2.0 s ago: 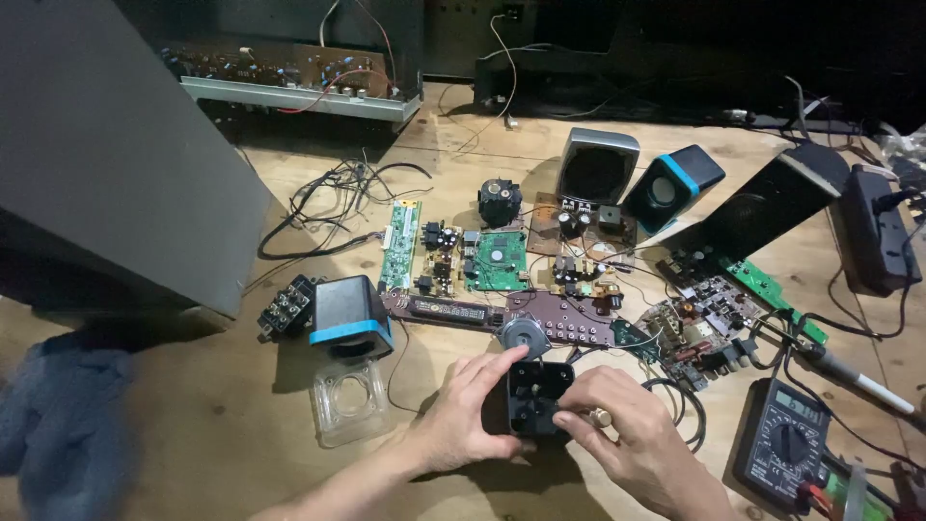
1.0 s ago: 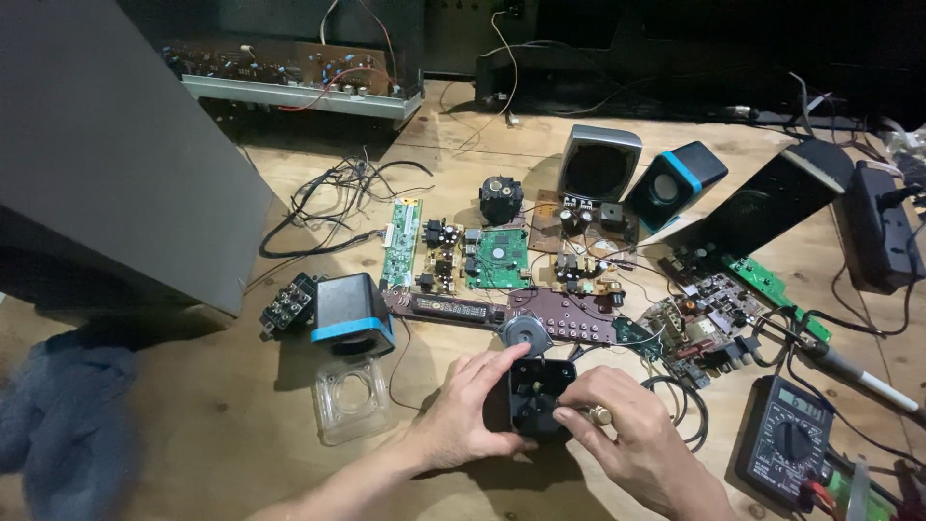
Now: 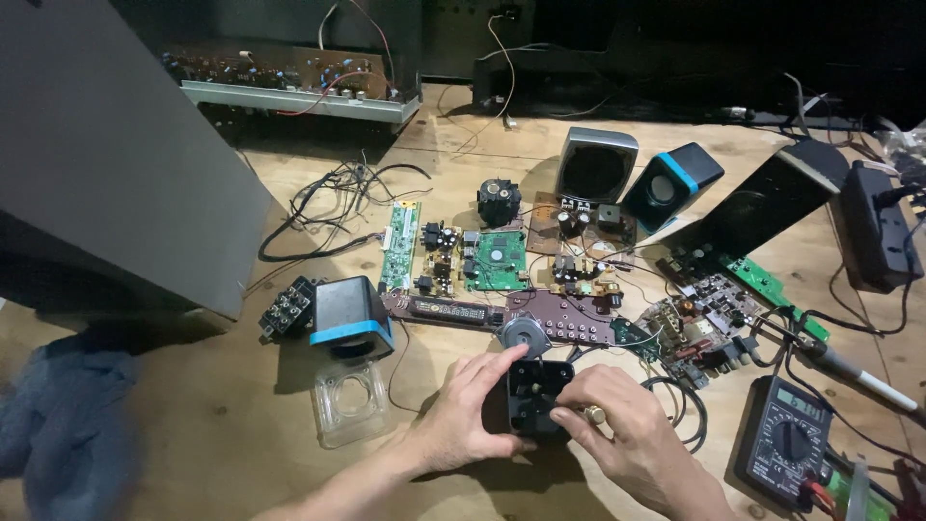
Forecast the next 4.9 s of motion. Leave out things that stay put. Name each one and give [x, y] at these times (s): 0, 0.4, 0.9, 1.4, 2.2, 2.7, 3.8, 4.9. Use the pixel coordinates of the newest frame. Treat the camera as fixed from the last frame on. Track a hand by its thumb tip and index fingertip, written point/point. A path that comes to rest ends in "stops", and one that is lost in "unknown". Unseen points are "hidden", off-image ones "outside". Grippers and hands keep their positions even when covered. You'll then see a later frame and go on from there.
right hand: [555, 414]/[563, 408] [558, 414]/[564, 409] [554, 419]/[557, 410] [572, 412]/[576, 410] [576, 411]/[574, 405] [571, 413]/[573, 406] [573, 413]/[573, 404] [578, 410]/[577, 404]

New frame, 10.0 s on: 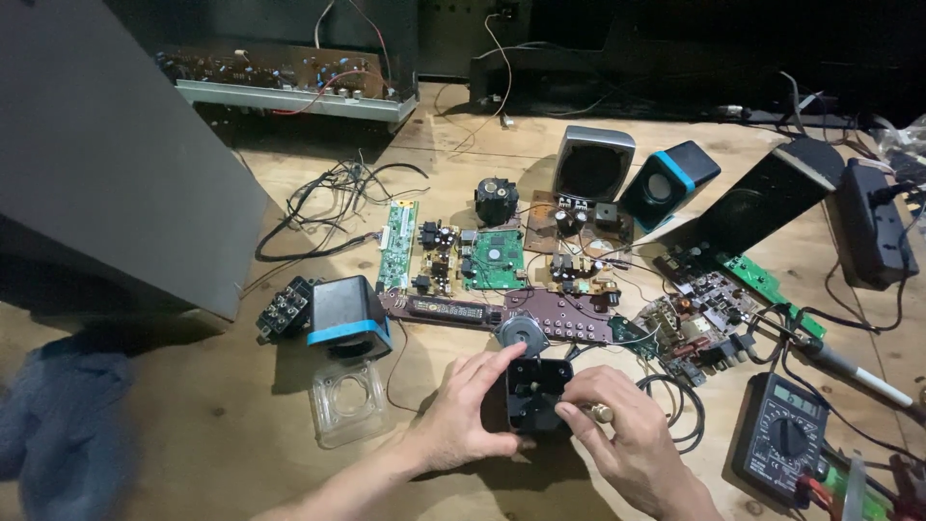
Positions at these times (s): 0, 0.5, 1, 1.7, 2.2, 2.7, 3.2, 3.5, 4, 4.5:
small metal screwdriver with brass cap: [574, 404] [574, 404] [567, 408] [597, 385] [552, 384] stops
right hand: [562, 406]/[565, 407] [562, 407]/[566, 405] [557, 413]/[559, 407] [603, 384]/[599, 388] [528, 387]/[546, 383] [529, 391]/[541, 382] stops

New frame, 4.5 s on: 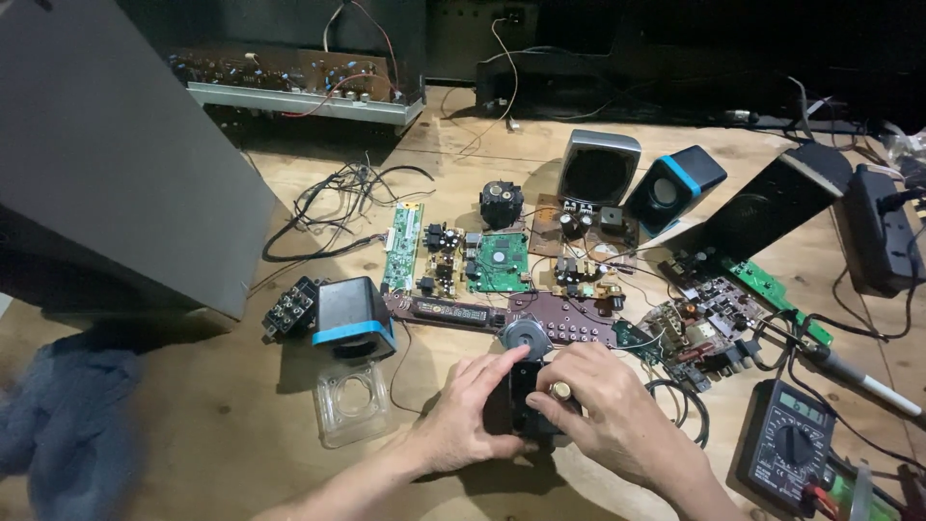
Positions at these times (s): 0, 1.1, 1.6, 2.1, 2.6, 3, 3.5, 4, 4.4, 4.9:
small metal screwdriver with brass cap: [553, 391] [563, 395] [576, 410] stops
right hand: [529, 398]/[545, 392] [543, 401]/[557, 399] [574, 420]/[573, 410] [574, 424]/[573, 415] [575, 423]/[572, 413] [575, 421]/[572, 411] [575, 422]/[573, 409] [582, 415]/[581, 409] stops

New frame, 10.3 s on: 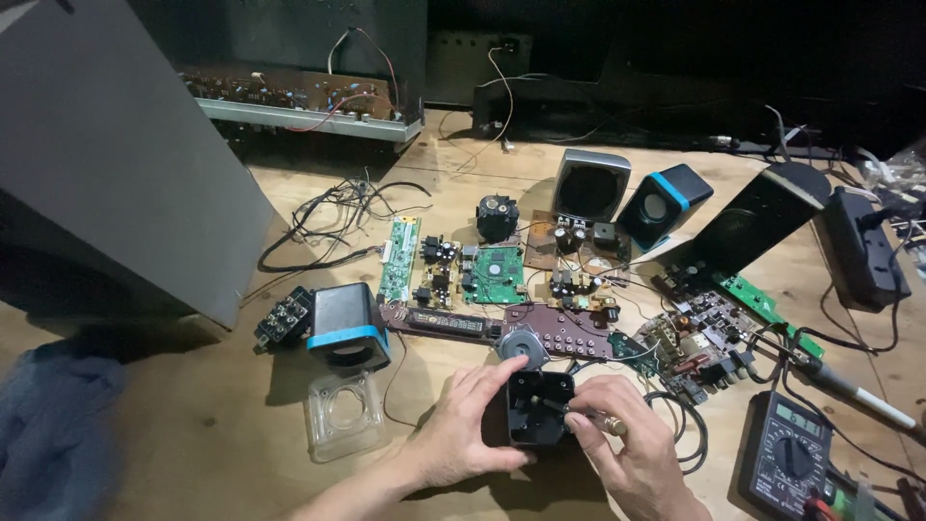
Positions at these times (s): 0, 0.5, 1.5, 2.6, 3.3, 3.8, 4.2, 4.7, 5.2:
small metal screwdriver with brass cap: [574, 414] [576, 413] [562, 383] [551, 390] stops
right hand: [575, 416]/[572, 412] [576, 415]/[572, 414] [541, 381]/[549, 378] [525, 394]/[539, 389] stops

